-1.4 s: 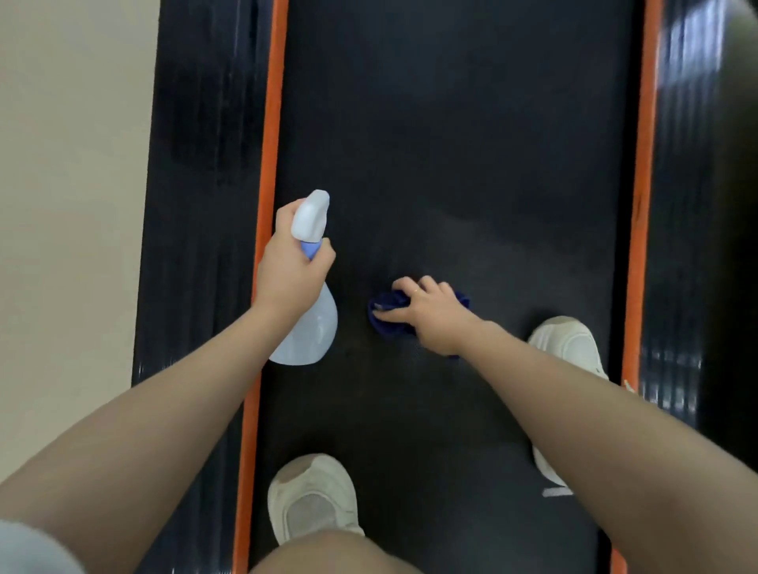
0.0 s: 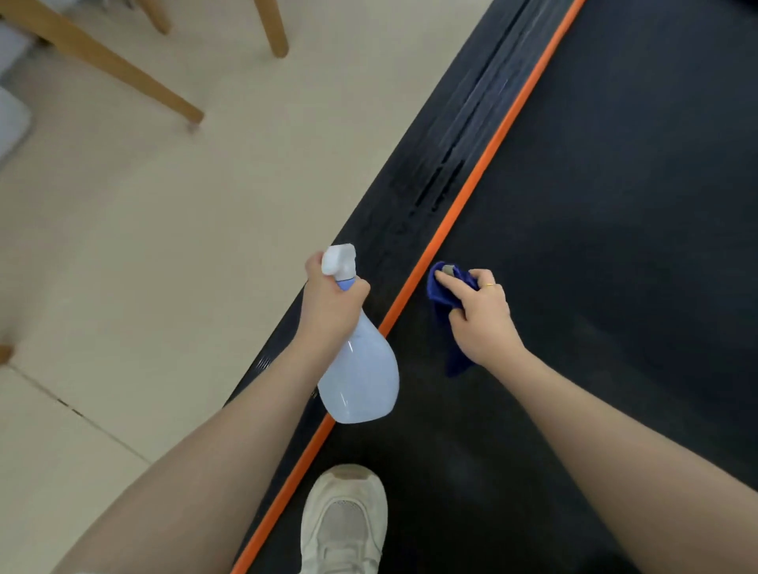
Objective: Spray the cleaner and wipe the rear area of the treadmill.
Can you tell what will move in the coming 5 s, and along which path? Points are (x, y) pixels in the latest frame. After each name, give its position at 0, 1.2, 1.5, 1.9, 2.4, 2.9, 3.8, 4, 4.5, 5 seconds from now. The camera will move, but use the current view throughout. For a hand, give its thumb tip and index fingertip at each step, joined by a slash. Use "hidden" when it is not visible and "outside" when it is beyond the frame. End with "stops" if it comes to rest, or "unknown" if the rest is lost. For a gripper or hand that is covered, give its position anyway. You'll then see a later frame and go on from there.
white spray bottle: (353, 343) (283, 304) (268, 320) (282, 350) (443, 395) (517, 457) (513, 351) (516, 349) (522, 354) (535, 363)
dark blue cloth: (454, 311) (350, 258) (344, 287) (377, 280) (556, 372) (688, 460) (612, 324) (544, 388) (560, 346) (631, 335)
left hand: (361, 284)/(349, 257) (295, 261)/(284, 229) (280, 276)/(269, 246) (292, 309)/(286, 275) (468, 370)/(484, 330) (583, 438)/(577, 386) (541, 322)/(541, 280) (548, 323)/(547, 287) (554, 328)/(552, 292) (570, 340)/(568, 303)
right hand: (459, 300)/(441, 263) (352, 275)/(323, 257) (341, 318)/(314, 279) (379, 302)/(356, 266) (554, 373)/(532, 338) (692, 450)/(680, 408) (601, 333)/(600, 292) (530, 409)/(497, 369) (556, 363)/(534, 326) (621, 344)/(613, 304)

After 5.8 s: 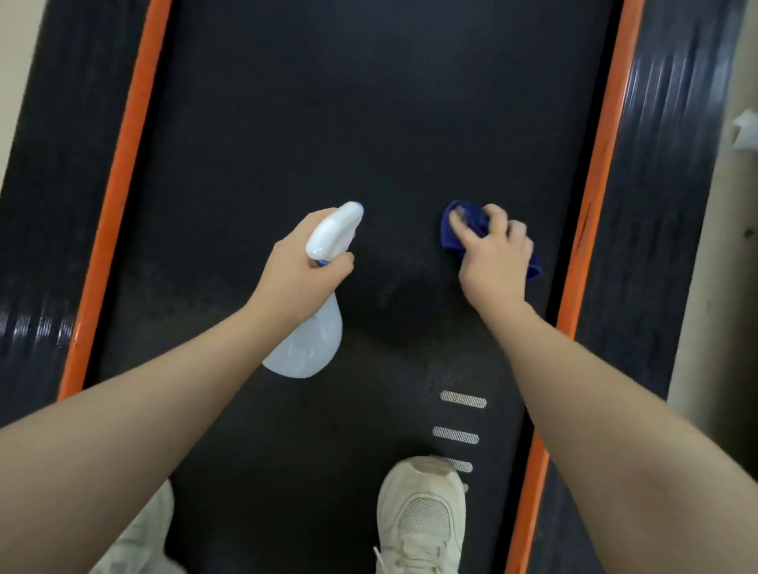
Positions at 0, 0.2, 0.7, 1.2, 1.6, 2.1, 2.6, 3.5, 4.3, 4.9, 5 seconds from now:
white spray bottle: (317, 296) (345, 296) (357, 303) (357, 303) (336, 307) (316, 328) (213, 355) (113, 409) (161, 434) (51, 402) (54, 401)
dark blue cloth: (483, 238) (443, 329) (502, 305) (494, 293) (468, 251) (439, 267) (312, 304) (247, 318) (250, 327) (169, 267) (174, 293)
left hand: (342, 257)/(350, 215) (375, 251)/(378, 210) (392, 259)/(396, 221) (389, 265)/(396, 227) (361, 269)/(361, 219) (339, 281)/(338, 241) (234, 306)/(220, 258) (136, 354)/(94, 310) (176, 378)/(151, 339) (46, 340)/(6, 319) (47, 340)/(14, 320)
right hand: (471, 252)/(453, 216) (435, 347)/(408, 312) (503, 319)/(473, 284) (486, 317)/(473, 268) (459, 264)/(442, 228) (421, 302)/(410, 252) (301, 327)/(252, 292) (241, 327)/(200, 293) (244, 321)/(222, 290) (164, 281)/(141, 258) (179, 326)/(152, 296)

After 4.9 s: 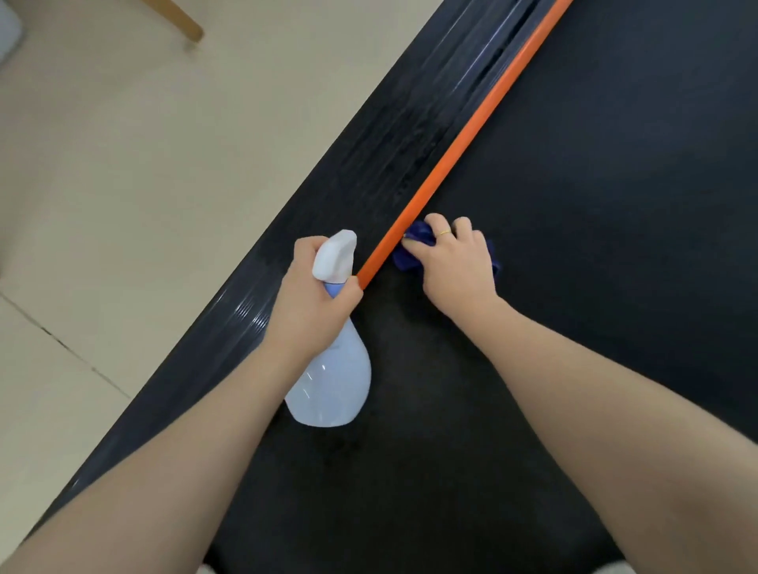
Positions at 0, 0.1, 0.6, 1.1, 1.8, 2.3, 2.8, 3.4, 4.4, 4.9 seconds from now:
white spray bottle: (332, 335) (329, 335) (325, 346) (326, 341) (328, 341) (350, 343) (393, 343) (357, 315) (328, 324) (346, 323)
dark blue cloth: (438, 250) (424, 274) (400, 326) (417, 280) (422, 321) (516, 315) (476, 372) (430, 302) (426, 324) (442, 350)
left hand: (353, 274)/(335, 241) (349, 275)/(333, 245) (344, 279)/(324, 259) (341, 273)/(325, 254) (342, 274)/(325, 254) (384, 278)/(368, 249) (442, 298)/(440, 268) (380, 260)/(371, 234) (342, 267)/(324, 240) (367, 273)/(356, 244)
right hand: (430, 261)/(412, 231) (414, 307)/(400, 268) (392, 341)/(358, 302) (413, 274)/(398, 233) (431, 316)/(402, 274) (523, 323)/(514, 270) (466, 380)/(446, 327) (420, 312)/(398, 265) (420, 324)/(382, 285) (439, 355)/(404, 312)

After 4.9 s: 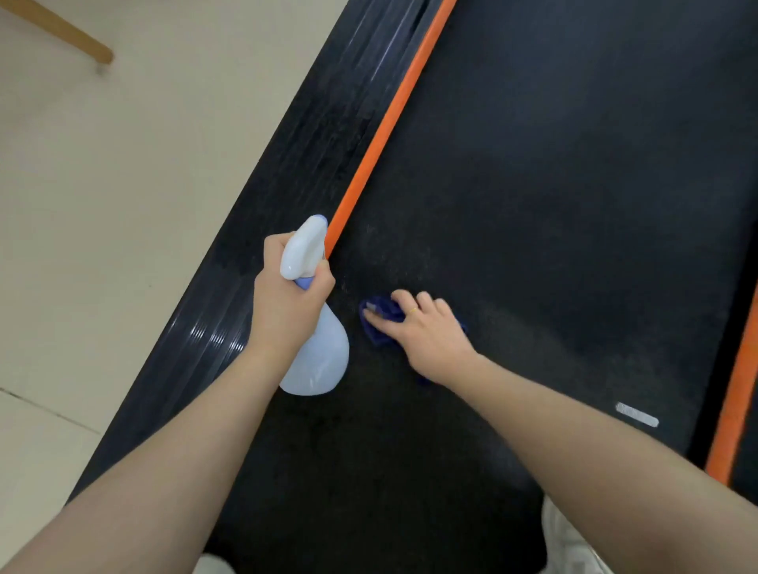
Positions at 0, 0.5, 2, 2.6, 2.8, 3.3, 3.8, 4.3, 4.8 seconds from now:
white spray bottle: (310, 312) (330, 317) (316, 309) (326, 316) (325, 312) (356, 319) (487, 345) (488, 352) (550, 360)
dark blue cloth: (403, 325) (486, 283) (403, 308) (409, 264) (389, 254) (488, 303) (541, 367) (546, 352) (673, 326)
left hand: (322, 265)/(307, 241) (352, 267)/(336, 239) (323, 266)/(308, 236) (336, 268)/(318, 241) (331, 269)/(317, 243) (377, 272)/(365, 247) (541, 318)/(528, 278) (536, 322)/(528, 296) (609, 342)/(598, 314)
right hand: (401, 330)/(364, 297) (489, 289)/(467, 245) (409, 321)/(370, 291) (413, 265)/(393, 227) (378, 256)/(364, 224) (476, 339)/(464, 290) (530, 384)/(519, 347) (543, 352)/(529, 328) (672, 343)/(673, 300)

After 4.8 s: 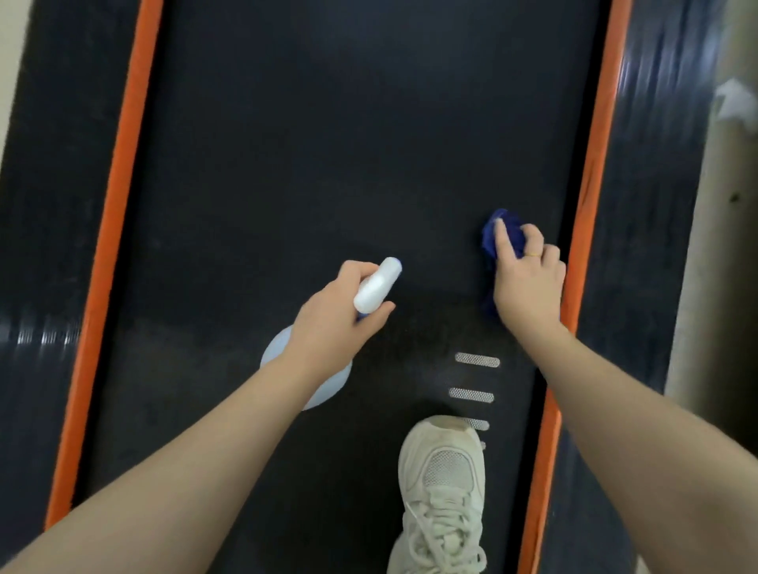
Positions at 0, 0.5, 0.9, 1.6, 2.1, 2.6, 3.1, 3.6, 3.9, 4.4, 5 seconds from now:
white spray bottle: (329, 337) (359, 329) (350, 347) (261, 410) (292, 436) (431, 435) (414, 454) (404, 367) (411, 358) (403, 369) (398, 373)
dark blue cloth: (506, 252) (463, 298) (458, 312) (487, 442) (482, 404) (548, 400) (513, 412) (470, 315) (488, 297) (521, 247) (475, 313)
left hand: (389, 302)/(380, 273) (420, 305)/(415, 279) (422, 332)/(424, 306) (331, 421)/(342, 378) (375, 444)/(373, 407) (498, 382)/(473, 358) (447, 385)/(417, 368) (450, 309)/(425, 277) (464, 315)/(452, 281) (447, 319)/(439, 296) (437, 318)/(429, 298)
right hand: (508, 270)/(502, 224) (453, 321)/(441, 275) (450, 343)/(429, 300) (467, 405)/(438, 358) (478, 380)/(466, 339) (555, 381)/(552, 339) (516, 394)/(512, 350) (462, 344)/(438, 300) (464, 326)/(460, 279) (522, 255)/(498, 216) (459, 338)/(437, 296)

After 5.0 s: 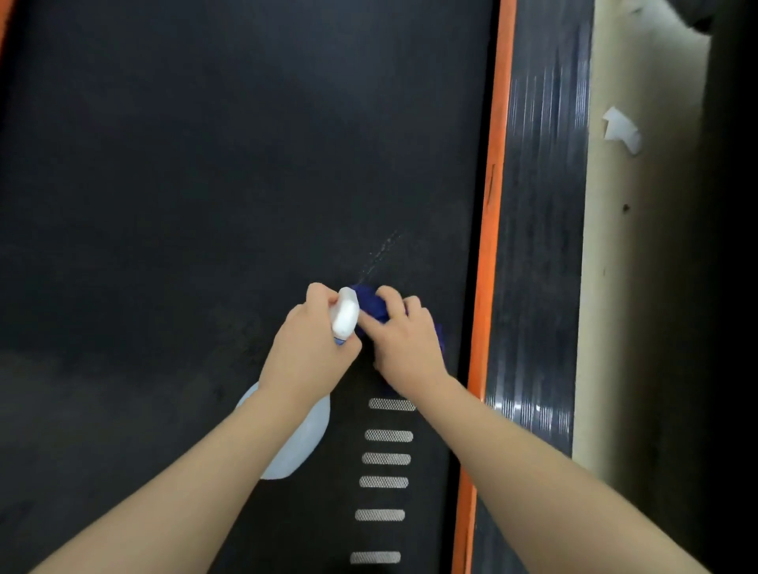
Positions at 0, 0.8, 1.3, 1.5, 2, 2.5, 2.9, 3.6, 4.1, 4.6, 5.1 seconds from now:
white spray bottle: (303, 392) (305, 384) (293, 370) (286, 372) (308, 393) (445, 350) (414, 417) (442, 302) (439, 318) (350, 389) (314, 451)
dark blue cloth: (392, 322) (448, 244) (444, 269) (427, 271) (412, 345) (571, 391) (554, 406) (529, 207) (501, 369) (481, 371) (427, 375)
left hand: (346, 329)/(335, 306) (338, 307)/(322, 290) (323, 296)/(305, 280) (317, 299)/(300, 282) (357, 336)/(344, 309) (502, 304)/(495, 284) (495, 392)/(493, 372) (488, 247)/(477, 231) (491, 272)/(476, 250) (399, 340)/(386, 318) (374, 399)/(362, 371)
right hand: (378, 349)/(352, 306) (444, 264)/(446, 218) (440, 285)/(442, 246) (416, 281)/(405, 237) (387, 372)/(357, 330) (591, 386)/(584, 331) (569, 410)/(555, 355) (519, 219)/(495, 198) (482, 380)/(458, 358) (464, 381)/(441, 371) (438, 357)/(434, 327)

